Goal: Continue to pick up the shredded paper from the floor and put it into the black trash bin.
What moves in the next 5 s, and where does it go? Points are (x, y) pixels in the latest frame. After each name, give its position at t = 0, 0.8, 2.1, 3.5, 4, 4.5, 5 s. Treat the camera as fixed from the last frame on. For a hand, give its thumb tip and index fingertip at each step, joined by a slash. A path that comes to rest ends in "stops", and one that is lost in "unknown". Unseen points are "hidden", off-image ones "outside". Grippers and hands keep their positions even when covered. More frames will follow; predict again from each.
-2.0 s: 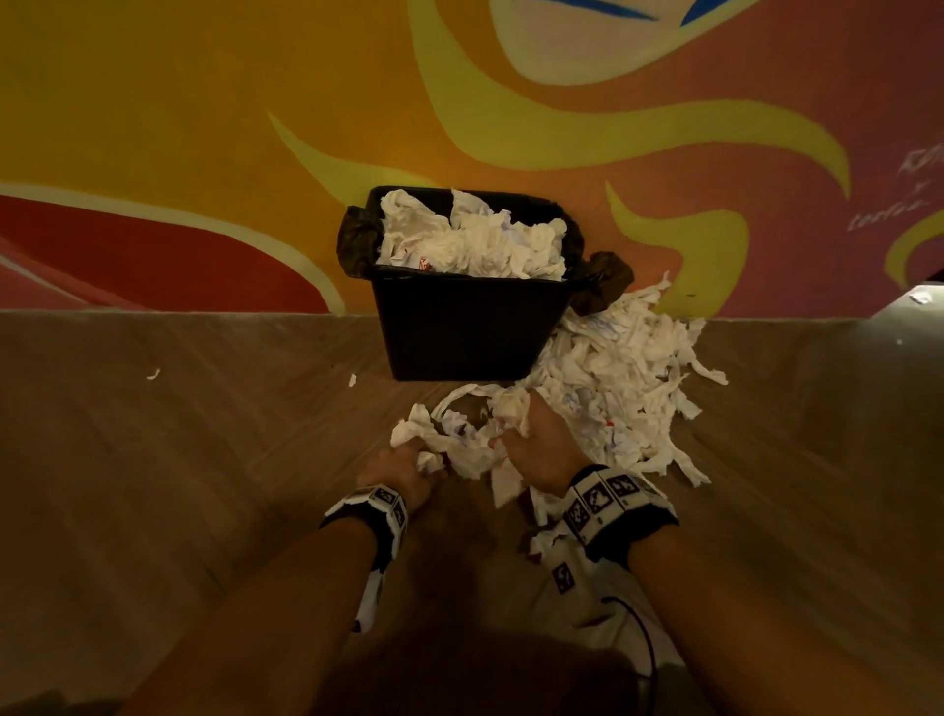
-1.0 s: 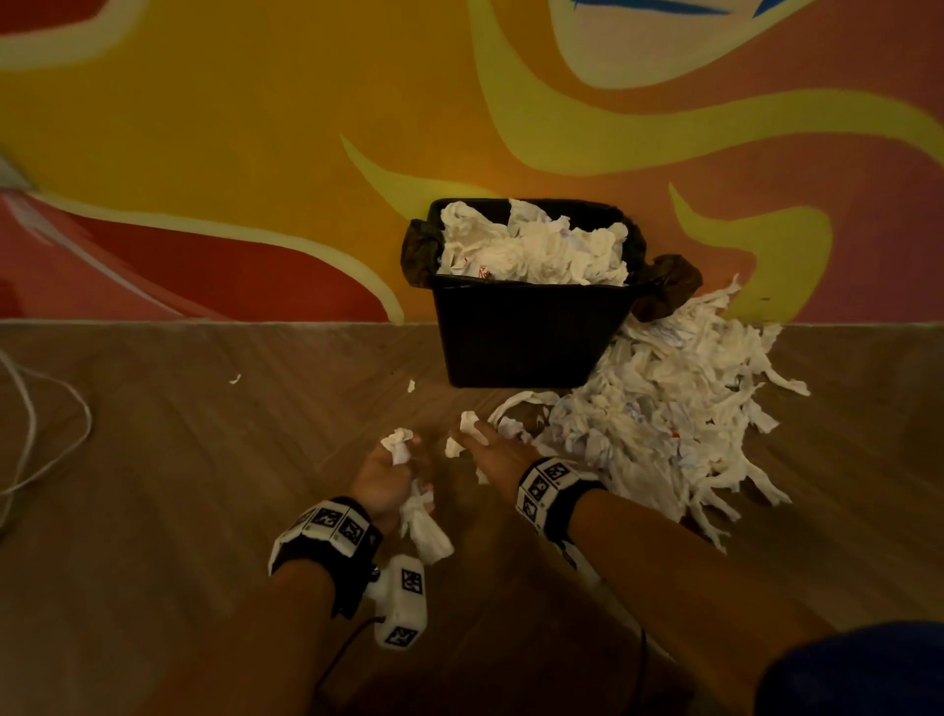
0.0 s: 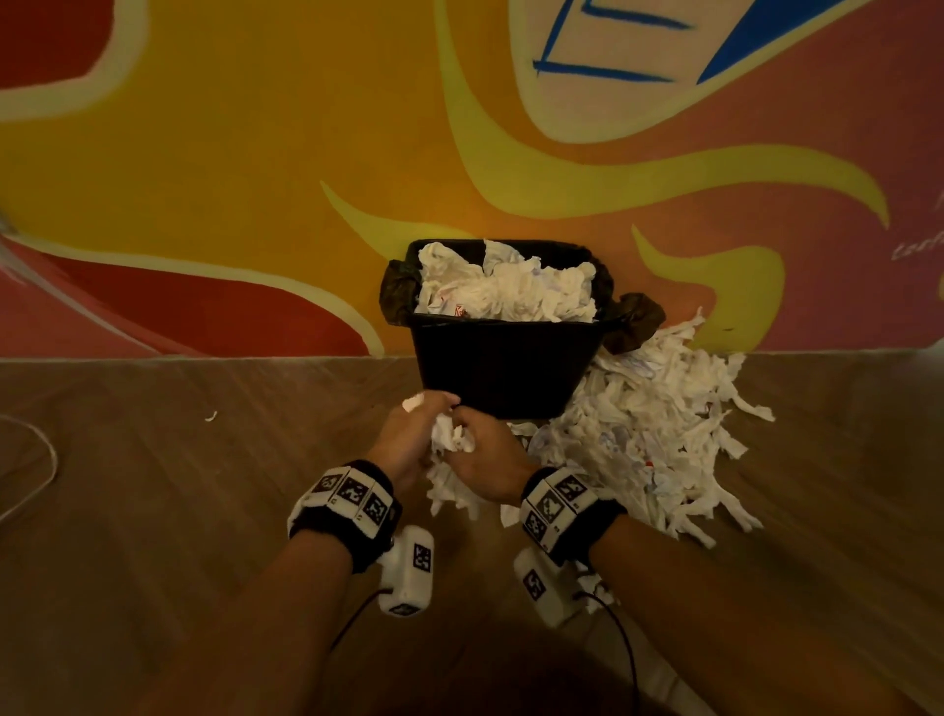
bunch of white shredded paper: (448, 450) (517, 294) (508, 287) hidden hidden hidden hidden
left hand: (445, 401)/(461, 403) (518, 242)/(509, 269) (469, 282)/(465, 285) (586, 355)/(565, 357) (530, 513)/(523, 480) (491, 493)/(496, 498) (518, 507)/(519, 488)
right hand: (434, 442)/(428, 424) (489, 302)/(521, 312) (555, 288)/(548, 286) (597, 341)/(598, 339) (566, 524)/(546, 477) (549, 474)/(559, 470) (565, 476)/(558, 471)

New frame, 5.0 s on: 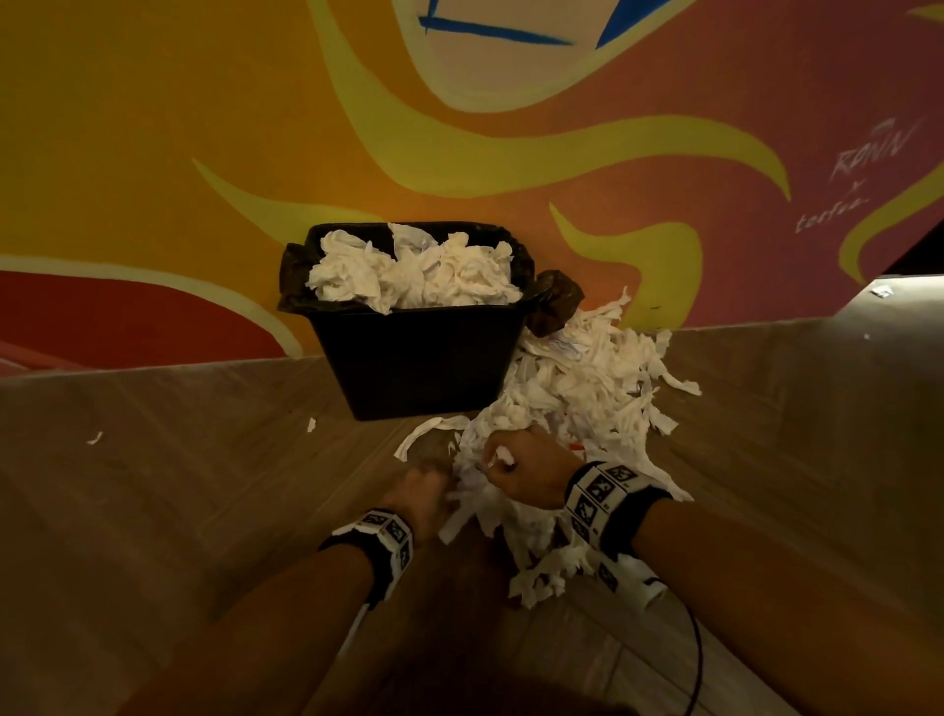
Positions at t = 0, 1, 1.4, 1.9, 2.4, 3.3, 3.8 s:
bunch of white shredded paper: (475, 487) (379, 472) (347, 472) (371, 480) (415, 456) (382, 448) (333, 453)
left hand: (449, 506)/(451, 485) (362, 465)/(368, 473) (322, 455)/(329, 452) (333, 477)/(323, 470) (438, 476)/(433, 476) (384, 413)/(388, 412) (332, 448)/(325, 437)
right hand: (491, 469)/(486, 464) (476, 534)/(479, 528) (411, 458)/(439, 490) (411, 409)/(428, 443) (445, 389)/(450, 413) (432, 423)/(439, 418) (392, 496)/(381, 458)

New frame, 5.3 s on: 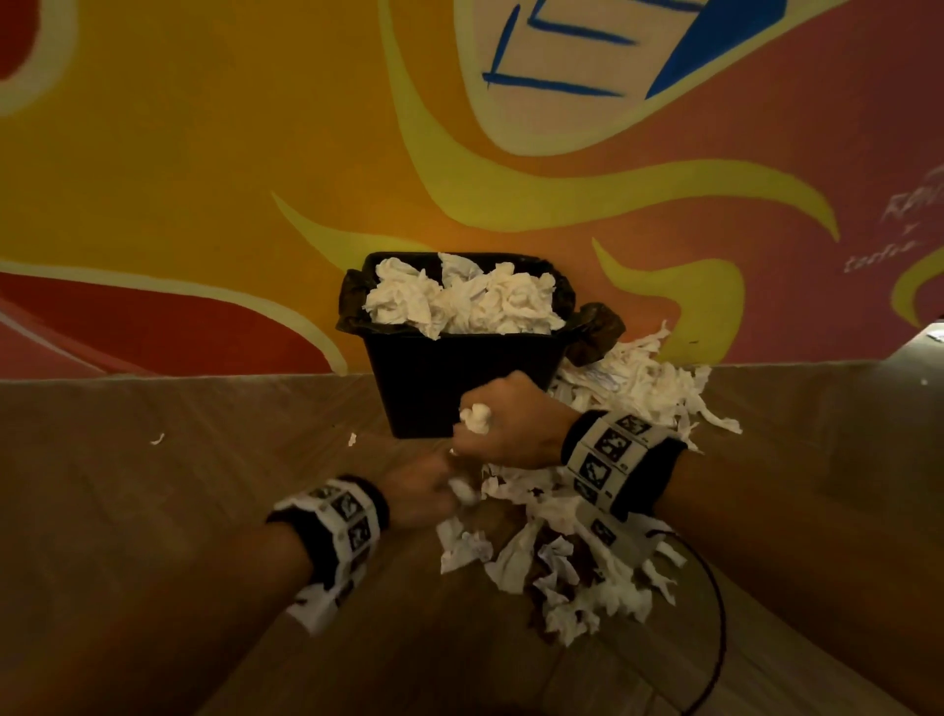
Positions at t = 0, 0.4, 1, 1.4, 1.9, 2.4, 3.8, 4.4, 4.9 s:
bunch of white shredded paper: (472, 435) (480, 275) (465, 274) (450, 294) (448, 304) (456, 305) hidden hidden hidden
bunch of white shredded paper: hidden (513, 560) (513, 560) (513, 560) (513, 560) (513, 560) (510, 565) (479, 543) (444, 462)
left hand: (456, 495)/(476, 500) (475, 270)/(443, 298) (450, 311)/(452, 272) (401, 282)/(409, 292) (435, 311)/(406, 328) (434, 321)/(407, 338) (473, 558)/(482, 542) (402, 487)/(409, 487) (354, 439)/(335, 438)
right hand: (451, 432)/(490, 432) (487, 249)/(526, 265) (466, 279)/(477, 257) (474, 299)/(461, 271) (470, 317)/(468, 316) (467, 317)/(466, 317) (536, 569)/(508, 534) (482, 537)/(477, 531) (460, 459)/(437, 438)

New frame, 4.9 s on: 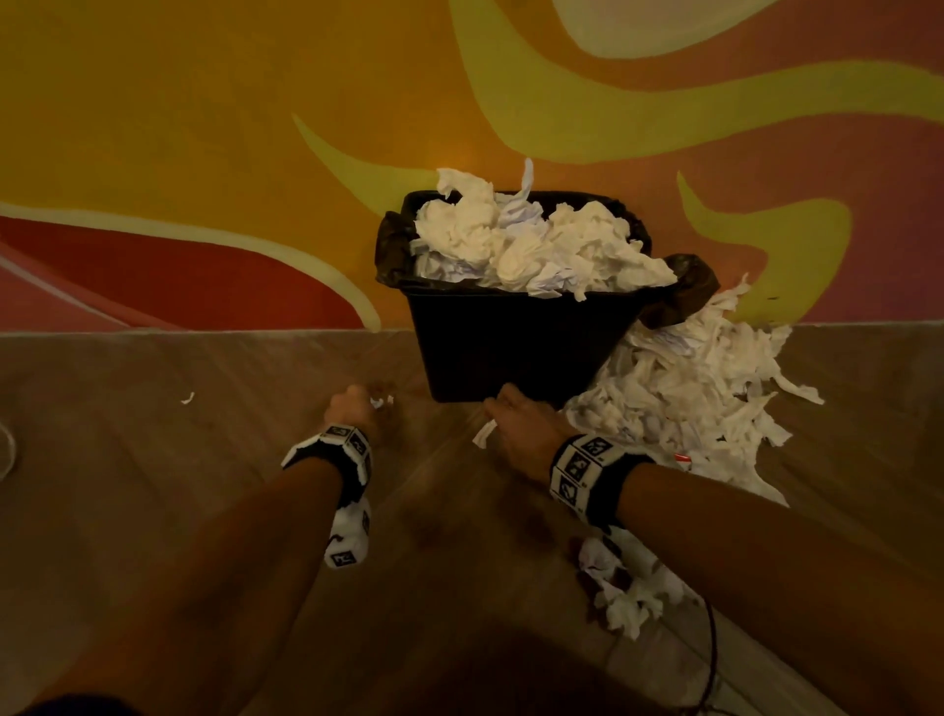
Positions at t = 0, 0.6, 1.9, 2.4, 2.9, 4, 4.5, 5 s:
bunch of white shredded paper: (490, 431) (489, 444) (595, 461) (587, 486) (574, 543) (502, 469) (498, 472) (512, 446)
left hand: (393, 404)/(371, 401) (393, 402)/(377, 404) (558, 533)/(544, 487) (541, 481)/(532, 470) (478, 464)/(480, 476) (441, 482)/(470, 494) (436, 463)/(454, 486) (466, 431)/(472, 452)
right hand: (511, 431)/(485, 406) (491, 439)/(501, 440) (582, 461)/(595, 471) (603, 483)/(588, 499) (576, 563)/(563, 516) (504, 457)/(503, 466) (494, 476)/(491, 462) (503, 456)/(503, 448)

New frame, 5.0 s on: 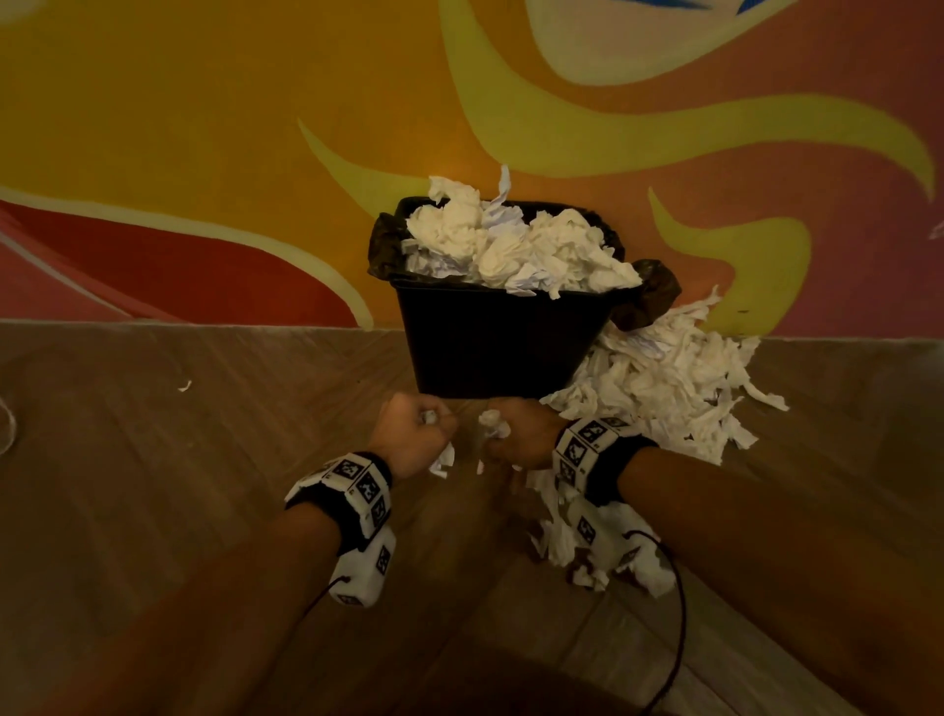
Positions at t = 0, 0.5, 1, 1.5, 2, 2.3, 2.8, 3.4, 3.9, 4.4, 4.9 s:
bunch of white shredded paper: (491, 433) (528, 248) (558, 224) (521, 251) (523, 251) (515, 245) (521, 239) (511, 239) (518, 250) (522, 226) (548, 231)
crumpled white paper wad: hidden hidden hidden hidden (531, 296) (516, 353) (491, 449) stops
left hand: (448, 417)/(452, 436) (480, 188)/(478, 220) (466, 192)/(457, 206) (461, 247)/(480, 189) (509, 264)/(485, 236) (492, 236)/(474, 210) (484, 241)/(462, 236) (476, 234)/(462, 222) (488, 271)/(472, 280) (447, 198)/(452, 190) (514, 265)/(526, 273)
right hand: (482, 443)/(483, 436) (512, 250)/(522, 270) (581, 117)/(597, 65) (575, 235)/(555, 203) (543, 268)/(530, 211) (552, 279)/(547, 239) (576, 237)/(547, 211) (546, 244)/(569, 258) (540, 265)/(553, 291) (559, 265)/(559, 229) (605, 306)/(611, 289)

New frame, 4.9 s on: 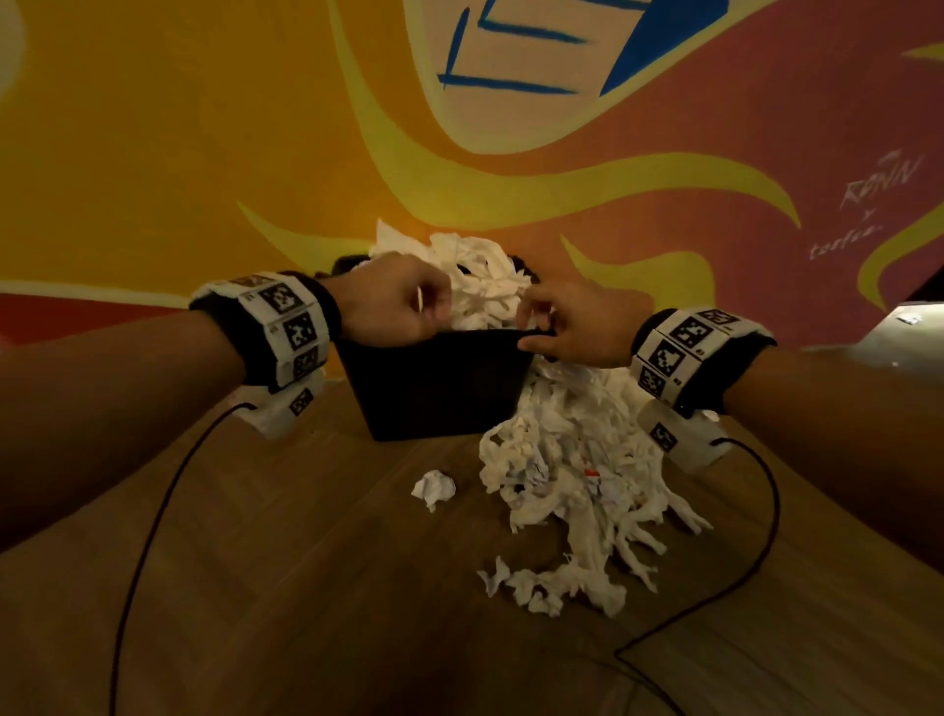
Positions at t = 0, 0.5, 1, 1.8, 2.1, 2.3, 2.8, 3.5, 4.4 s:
crumpled white paper wad: (434, 489) (451, 493) hidden hidden hidden hidden (483, 527) (421, 514) hidden
bunch of white shredded paper strips: (555, 588) (555, 588) (541, 587) (596, 522) (596, 557) (594, 560) (559, 539) (560, 504) (551, 495)
left hand: (429, 317)/(439, 323) (462, 490)/(461, 481) (464, 522)/(467, 525) (537, 571)/(536, 555) (569, 608)/(570, 571) (562, 596)/(552, 588) (480, 532)/(500, 526) (428, 517)/(419, 520) (495, 463)/(484, 465)
right hand: (518, 346)/(521, 330) (547, 547)/(521, 522) (554, 565)/(544, 557) (577, 467)/(603, 497) (588, 537)/(580, 532) (610, 570)/(578, 539) (563, 552)/(565, 553) (528, 462)/(530, 457) (534, 466)/(553, 482)

